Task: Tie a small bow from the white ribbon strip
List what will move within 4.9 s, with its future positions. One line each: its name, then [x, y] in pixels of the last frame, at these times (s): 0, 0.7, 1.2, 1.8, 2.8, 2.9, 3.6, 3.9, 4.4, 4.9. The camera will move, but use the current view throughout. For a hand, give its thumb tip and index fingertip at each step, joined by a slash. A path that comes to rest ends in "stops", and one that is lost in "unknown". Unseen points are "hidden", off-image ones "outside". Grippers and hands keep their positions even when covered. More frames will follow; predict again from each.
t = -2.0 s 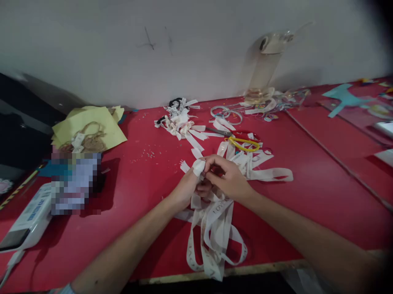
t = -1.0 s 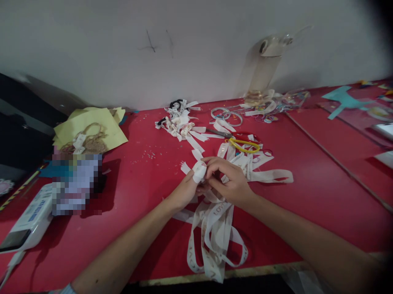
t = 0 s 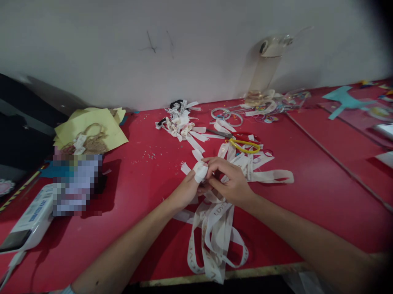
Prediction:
white printed ribbon strip: [201, 171] [201, 171] [196, 171] [194, 169] [188, 167] [188, 167] [187, 167] [193, 172] [198, 175] [194, 172]
left hand: [209, 165]/[207, 177] [208, 164]/[206, 177] [202, 162]/[209, 182] [197, 161]/[203, 179] [193, 158]/[205, 152] [193, 158]/[204, 151] [192, 158]/[201, 149] [197, 160]/[208, 152] [203, 168]/[214, 177] [199, 164]/[208, 157]
right hand: [210, 176]/[209, 179] [209, 176]/[208, 179] [205, 176]/[206, 173] [208, 178]/[202, 174] [200, 185]/[196, 185] [200, 185]/[196, 186] [198, 187]/[194, 189] [201, 183]/[195, 185] [208, 177]/[201, 176] [205, 179]/[197, 176]

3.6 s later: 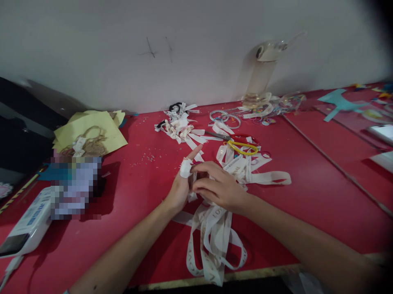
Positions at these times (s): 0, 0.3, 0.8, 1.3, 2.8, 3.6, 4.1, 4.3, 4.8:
white printed ribbon strip: [185, 169] [192, 174] [197, 177] [193, 174] [193, 171] [189, 168] [188, 165] [191, 168] [193, 169]
left hand: [190, 160]/[199, 151] [196, 163]/[206, 154] [202, 171]/[213, 179] [197, 166]/[207, 159] [197, 165]/[197, 150] [195, 162]/[194, 164] [195, 161]/[196, 161] [199, 165]/[201, 164] [201, 167]/[204, 153]
right hand: [197, 189]/[193, 191] [199, 185]/[194, 187] [207, 179]/[199, 178] [203, 181]/[195, 178] [206, 177]/[197, 171] [200, 191]/[201, 194] [198, 191]/[195, 191] [199, 185]/[196, 183] [201, 178]/[199, 176]

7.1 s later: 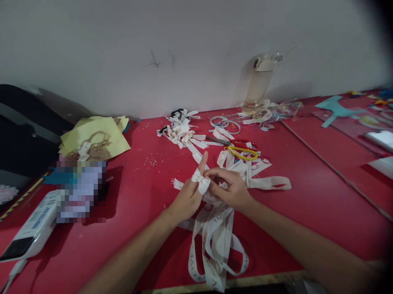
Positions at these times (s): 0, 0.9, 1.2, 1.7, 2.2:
left hand: [208, 176]/[208, 158] [212, 179]/[213, 161] [210, 178]/[213, 169] [209, 179]/[213, 167] unknown
right hand: [207, 183]/[203, 181] [208, 182]/[210, 186] [209, 182]/[208, 185] [209, 182]/[209, 185] [208, 182]/[206, 182]

